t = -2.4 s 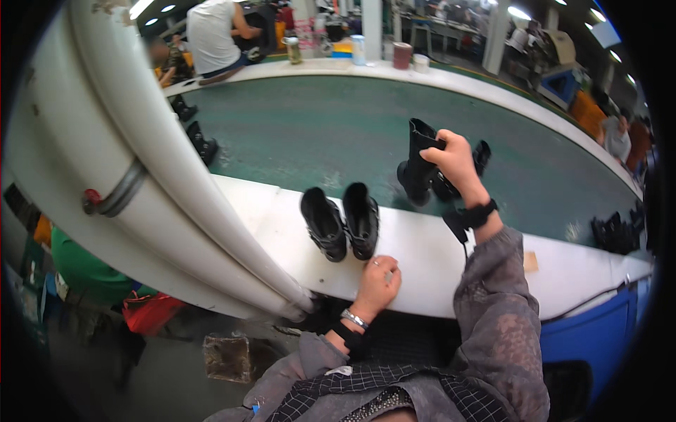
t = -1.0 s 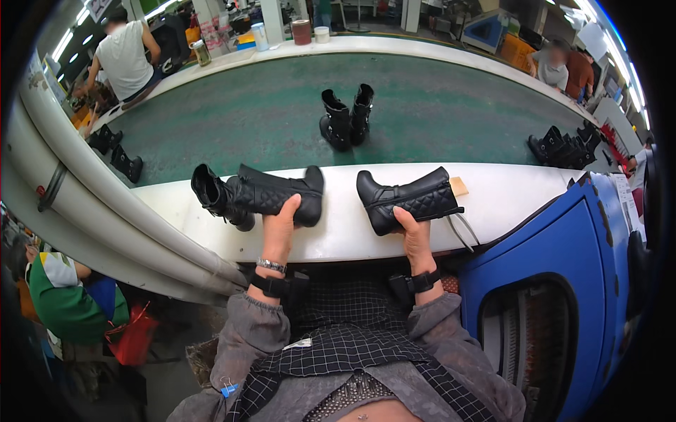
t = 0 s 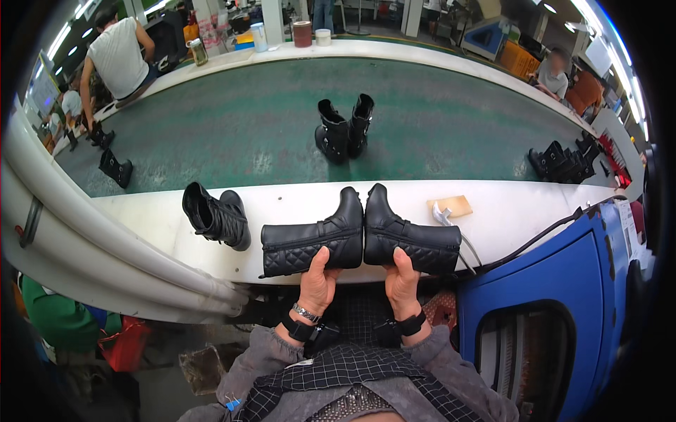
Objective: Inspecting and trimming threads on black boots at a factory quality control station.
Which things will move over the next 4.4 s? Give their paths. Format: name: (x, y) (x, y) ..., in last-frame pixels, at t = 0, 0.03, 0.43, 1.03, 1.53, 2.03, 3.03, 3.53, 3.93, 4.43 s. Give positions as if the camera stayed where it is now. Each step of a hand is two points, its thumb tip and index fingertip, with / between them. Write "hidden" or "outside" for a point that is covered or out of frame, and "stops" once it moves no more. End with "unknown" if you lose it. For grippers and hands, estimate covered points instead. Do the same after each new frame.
black quilted boot: (407, 236) (407, 236) (410, 237) (416, 238) (412, 237) (409, 238) (462, 216) (471, 200) (466, 200) (460, 214)
black quilted boot: (315, 241) (315, 240) (317, 236) (328, 220) (261, 231) (266, 219) (247, 220) stops
left hand: (323, 249)/(328, 237) (323, 249)/(329, 237) (308, 238)/(321, 229) (286, 231)/(317, 220) (291, 243)/(271, 220) (275, 233)/(254, 223) stops
right hand: (398, 250)/(402, 230) (398, 250)/(402, 230) (400, 250)/(408, 229) (405, 247)/(407, 228) (406, 245)/(403, 227) (399, 245)/(392, 232) (438, 226)/(446, 214) (456, 214)/(464, 204) (448, 221)/(461, 209) (438, 235)/(456, 232)

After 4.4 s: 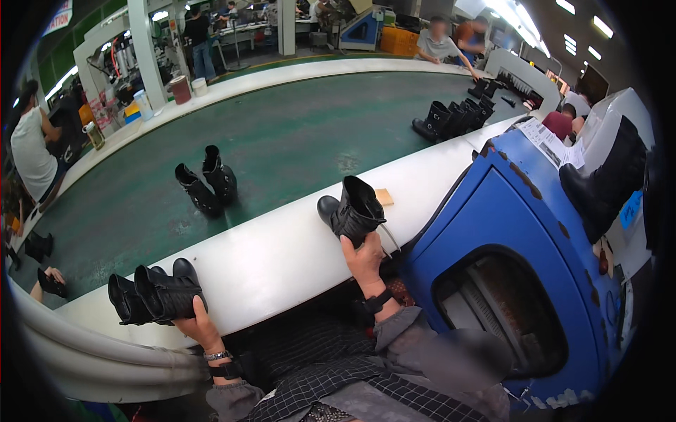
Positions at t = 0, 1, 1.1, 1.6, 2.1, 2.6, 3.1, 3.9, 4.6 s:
black quilted boot: (169, 291) (202, 281) (209, 281) (229, 281) (224, 289) (216, 299) (223, 300) (222, 302) (173, 288)
left hand: (194, 298)/(171, 292) (213, 288)/(204, 273) (213, 289)/(206, 273) (199, 294)/(220, 277) (202, 299)/(223, 283) (230, 316)/(219, 291) (241, 319)/(230, 295) (244, 319)/(230, 300) (196, 295)/(179, 289)
right hand: (343, 238)/(361, 228) (346, 235)/(361, 224) (346, 236)/(361, 225) (345, 235)/(360, 224) (349, 237)/(367, 222) (285, 299)/(273, 278) (279, 303)/(263, 294) (280, 298)/(263, 301) (287, 280)/(284, 278)

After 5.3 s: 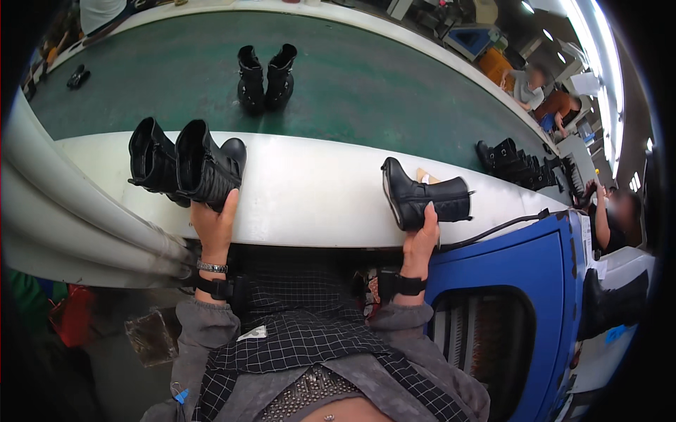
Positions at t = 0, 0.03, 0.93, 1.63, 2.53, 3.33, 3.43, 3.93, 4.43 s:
black quilted boot: (425, 198) (420, 200) (410, 207) (427, 200) stops
black quilted boot: (209, 166) (209, 166) (207, 165) (196, 160) (207, 165) (212, 165) stops
left hand: (233, 192)/(211, 178) (234, 193)/(211, 178) (232, 188)/(221, 179) (219, 183)/(199, 173) (223, 194)/(203, 181) (233, 196)/(211, 184) (234, 197)/(211, 184) unknown
right hand: (430, 204)/(426, 191) (428, 205)/(425, 193) (416, 214)/(406, 205) (405, 223)/(425, 207) (594, 325)/(601, 326) (613, 308)/(605, 304) (610, 309)/(602, 303) (604, 307)/(599, 300) (604, 310)/(600, 301)

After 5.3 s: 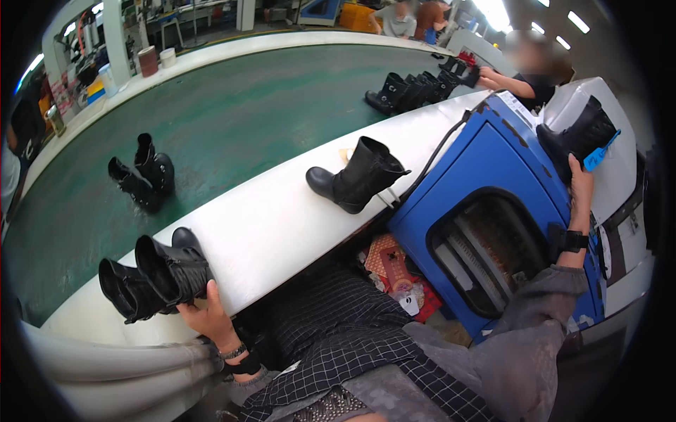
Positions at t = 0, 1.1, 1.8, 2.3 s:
black quilted boot: (357, 177) (350, 172) (385, 152) (385, 152)
black quilted boot: (174, 268) (167, 269) (192, 249) (192, 249)
left hand: (207, 284)/(179, 277) (198, 283)/(168, 279) (231, 281)/(217, 275) (355, 297)/(317, 291)
right hand: (571, 154)/(572, 154) (336, 197)/(346, 178) (374, 191)/(406, 170) (459, 294)/(441, 264)

